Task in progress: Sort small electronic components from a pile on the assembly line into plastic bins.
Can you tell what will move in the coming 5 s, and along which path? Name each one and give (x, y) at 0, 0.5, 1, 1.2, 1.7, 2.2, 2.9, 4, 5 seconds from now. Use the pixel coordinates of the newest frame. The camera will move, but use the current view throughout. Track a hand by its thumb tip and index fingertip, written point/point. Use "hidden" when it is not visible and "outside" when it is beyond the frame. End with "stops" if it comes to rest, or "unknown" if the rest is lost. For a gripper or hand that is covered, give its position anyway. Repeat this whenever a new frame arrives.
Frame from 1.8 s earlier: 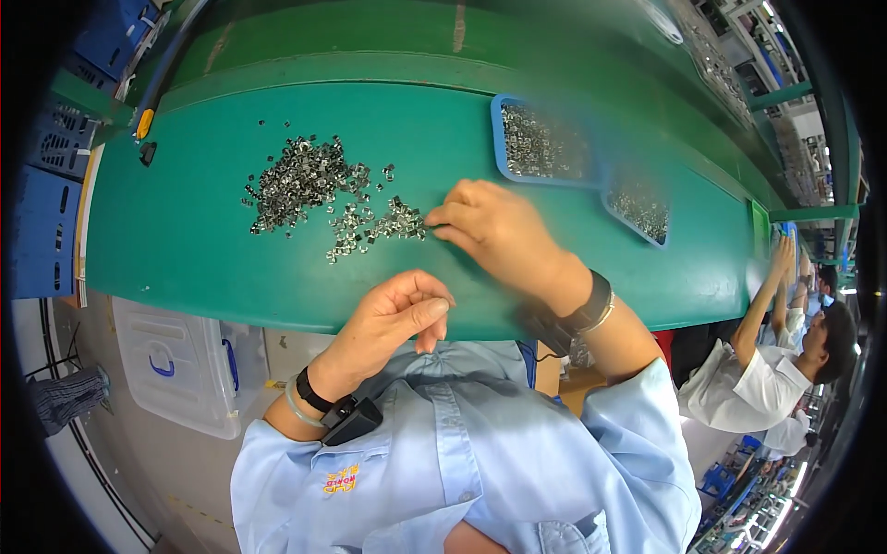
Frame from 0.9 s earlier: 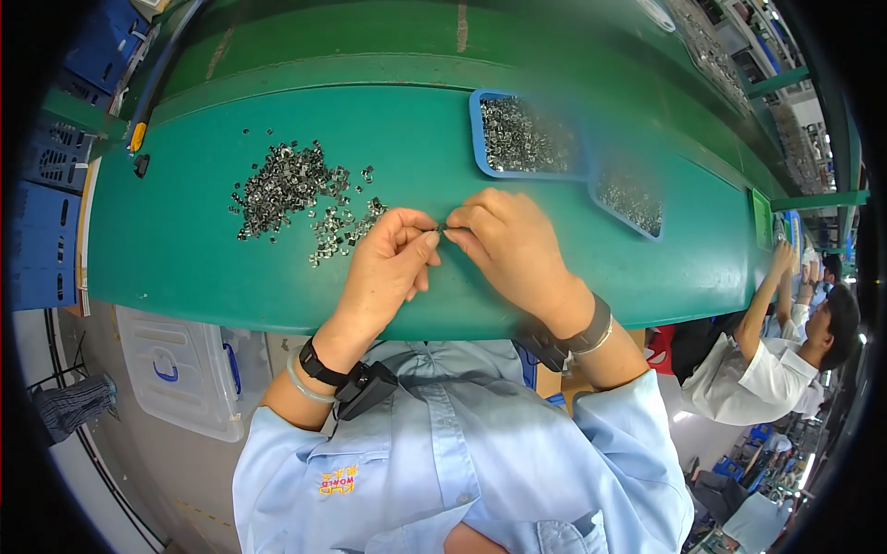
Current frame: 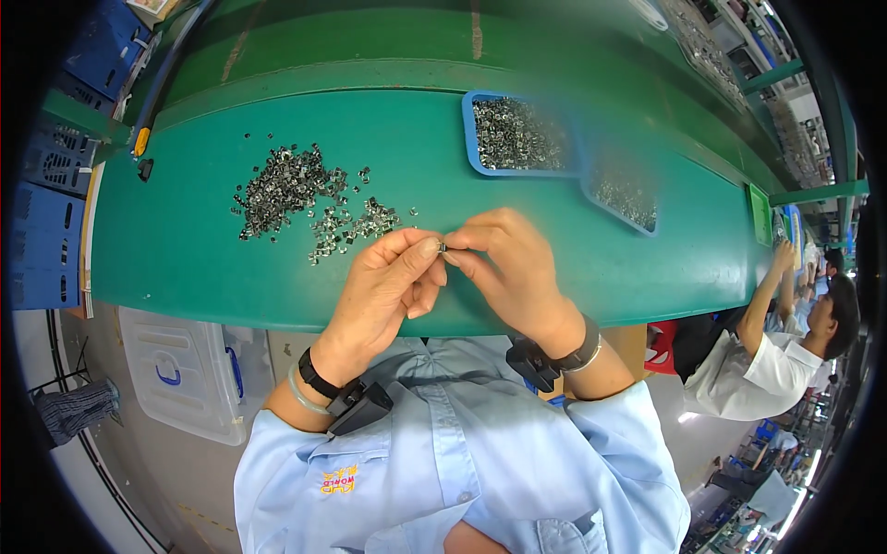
small metal electronic component: (442, 247) (447, 255) (443, 256) (444, 258) (443, 257) (448, 267) (451, 274) (457, 277) hidden
left hand: (427, 241)/(443, 246) (431, 247)/(439, 263) (430, 246)/(442, 268) (430, 248)/(444, 267) (430, 248)/(442, 263) (431, 256)/(438, 269) (430, 260)/(441, 276) (443, 260)/(441, 278) (357, 255)/(372, 259)
right hand: (452, 257)/(458, 242) (455, 262)/(460, 248) (453, 268)/(457, 254) (452, 269)/(457, 255) (451, 268)/(457, 256) (451, 277)/(459, 263) (458, 281)/(464, 271) (455, 285)/(463, 275) (425, 238)/(425, 222)

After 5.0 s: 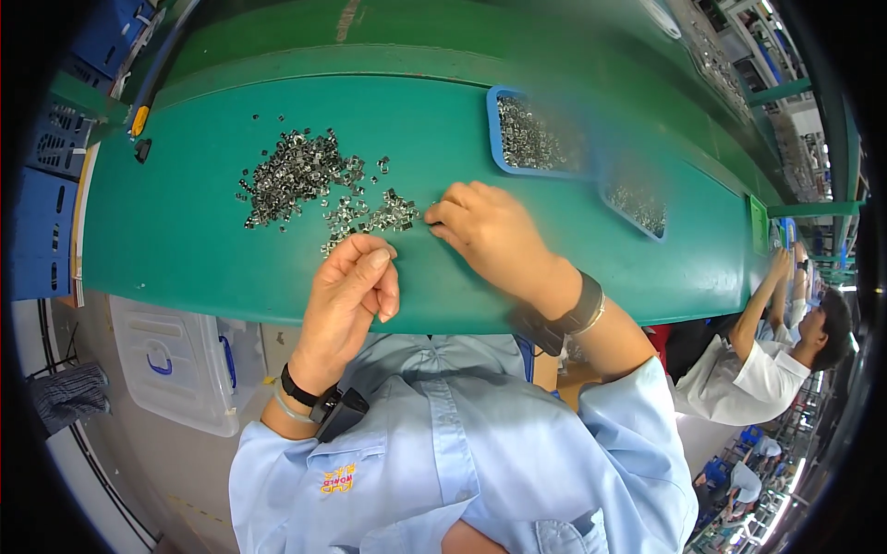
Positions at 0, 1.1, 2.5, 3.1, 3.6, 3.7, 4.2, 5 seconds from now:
small metal electronic component: (431, 224) (478, 256) (482, 284) (479, 270) (474, 270) (477, 271) (539, 142) hidden
small metal electronic component: (417, 213) (417, 213) (417, 213) (417, 213) (417, 213) (417, 213) (417, 213) (457, 246)
left hand: (375, 249)/(390, 254) (462, 247)/(474, 256) (463, 268)/(465, 281) (460, 264)/(461, 275) (463, 262)/(462, 270) (462, 262)/(465, 269) (413, 253)/(425, 250) (434, 252)/(445, 249)
right hand: (443, 233)/(443, 217) (481, 265)/(491, 253) (480, 288)/(489, 279) (474, 279)/(487, 266) (471, 279)/(482, 269) (473, 279)/(484, 269) (537, 156)/(544, 147) (460, 256)/(449, 214)

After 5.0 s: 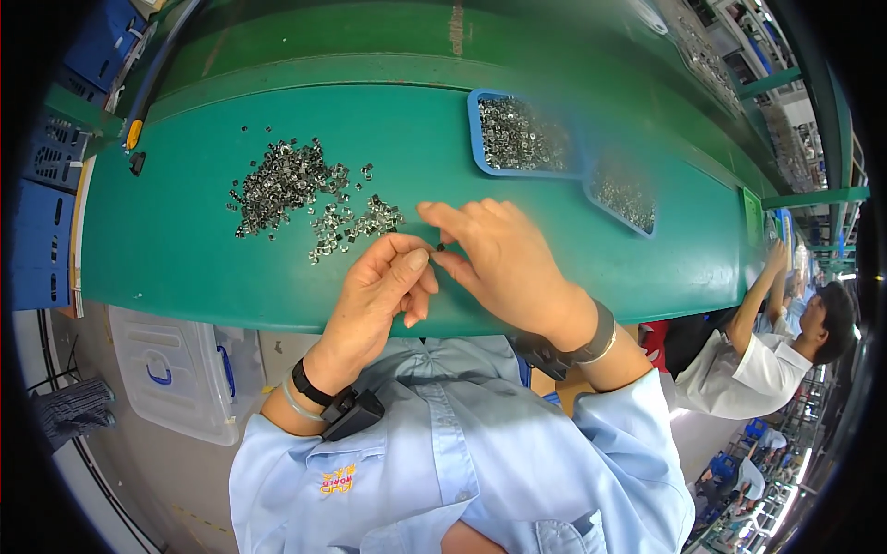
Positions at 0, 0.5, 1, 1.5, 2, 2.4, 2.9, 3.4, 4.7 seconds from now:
small metal electronic component: (439, 248) (440, 264) (446, 267) (446, 288) (457, 276) (459, 285) (460, 281) (470, 279) hidden
left hand: (418, 254)/(430, 252) (425, 259)/(438, 262) (433, 261)/(441, 266) (435, 276)/(434, 288) (433, 265)/(443, 275) (437, 273)/(446, 282) (446, 271)/(448, 281) (450, 263)/(454, 279) (408, 265)/(420, 264)
right hand: (444, 258)/(431, 217) (451, 279)/(447, 249) (453, 276)/(460, 264) (453, 296)/(461, 282) (458, 286)/(466, 273) (462, 292)/(469, 283) (463, 287)/(469, 277) (468, 284)/(473, 274) (438, 223)/(438, 211)

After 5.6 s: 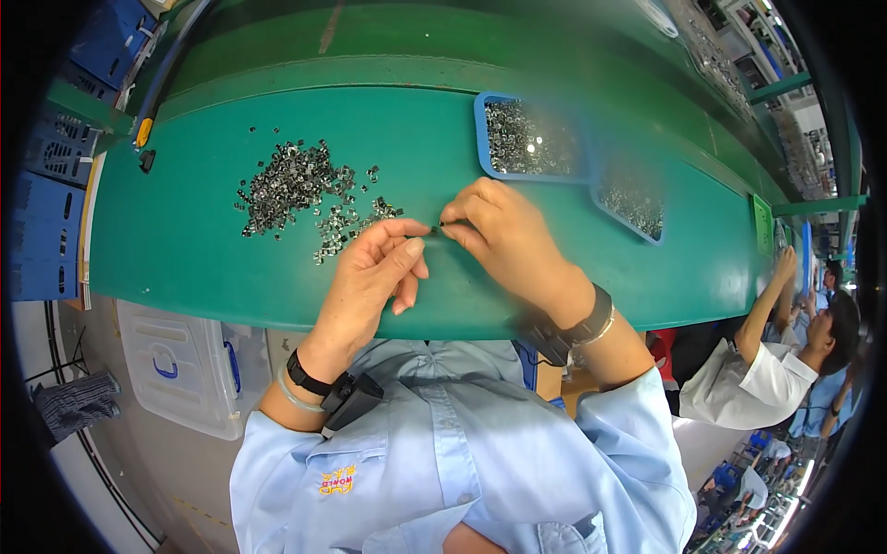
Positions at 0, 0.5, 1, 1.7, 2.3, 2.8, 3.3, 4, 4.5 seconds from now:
small metal electronic component: (442, 223) (445, 259) (448, 260) (449, 264) (449, 260) (450, 264) (456, 265) (459, 285) (463, 282)
left hand: (416, 241)/(425, 235) (429, 252)/(439, 255) (437, 258)/(448, 258) (436, 260)/(459, 277) (433, 254)/(445, 263) (437, 254)/(444, 267) (440, 255)/(447, 267) (439, 272)/(448, 284) (440, 261)/(450, 280)
right hand: (454, 232)/(452, 217) (456, 269)/(456, 251) (459, 272)/(458, 253) (462, 271)/(464, 258) (461, 271)/(462, 258) (457, 273)/(462, 262) (462, 275)/(468, 265) (464, 287)/(466, 280) (465, 287)/(471, 277)

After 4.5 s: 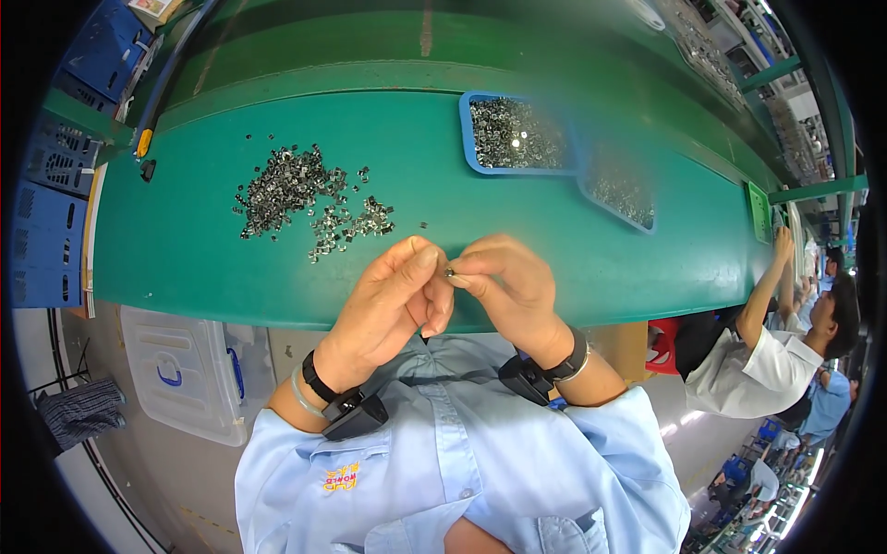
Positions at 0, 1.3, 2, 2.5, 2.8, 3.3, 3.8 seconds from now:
small metal electronic component: (423, 224) (423, 233) (449, 264) (447, 271) (449, 276) (454, 274) (455, 279)
left hand: (426, 252)/(437, 271) (397, 255)/(409, 259) (432, 261)/(443, 268) (432, 261)/(441, 271) (432, 266)/(438, 276) (432, 262)/(445, 273) (436, 268)/(446, 277)
right hand: (452, 278)/(457, 268) (434, 243)/(435, 231) (455, 276)/(456, 261) (452, 280)/(457, 271) (451, 286)/(456, 274) (456, 283)/(462, 270) (459, 284)/(461, 275)

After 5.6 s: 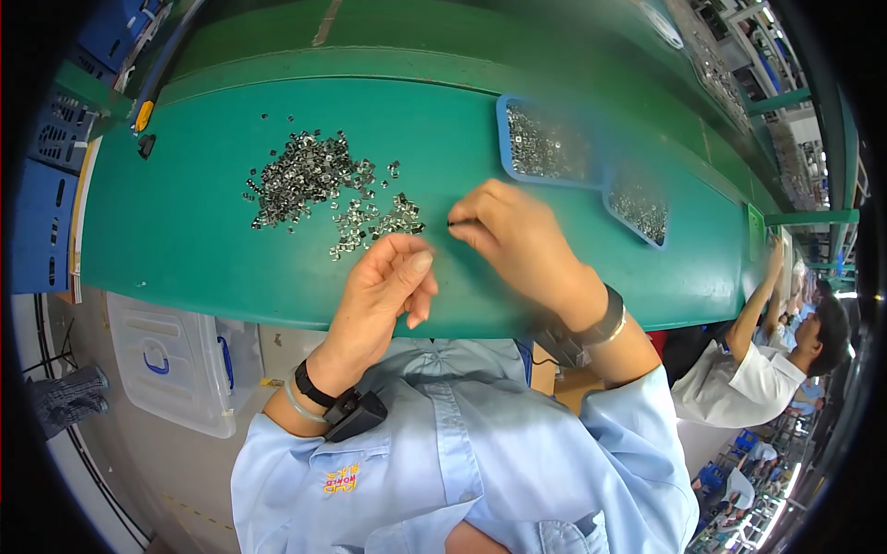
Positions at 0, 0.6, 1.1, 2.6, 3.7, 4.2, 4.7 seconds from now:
small metal electronic component: (450, 224) (484, 266) (484, 260) (477, 274) stops
left hand: (425, 261)/(434, 267) (470, 259)/(479, 266) (470, 256)/(478, 259) (464, 265)/(473, 276) (464, 272)/(467, 275) (462, 267)/(471, 278) (462, 261)/(471, 276)
right hand: (456, 229)/(456, 214) (488, 275)/(496, 259) (483, 271)/(491, 249) (482, 279)/(492, 265) (479, 284)/(482, 270) (482, 284)/(489, 272) (481, 283)/(490, 270)

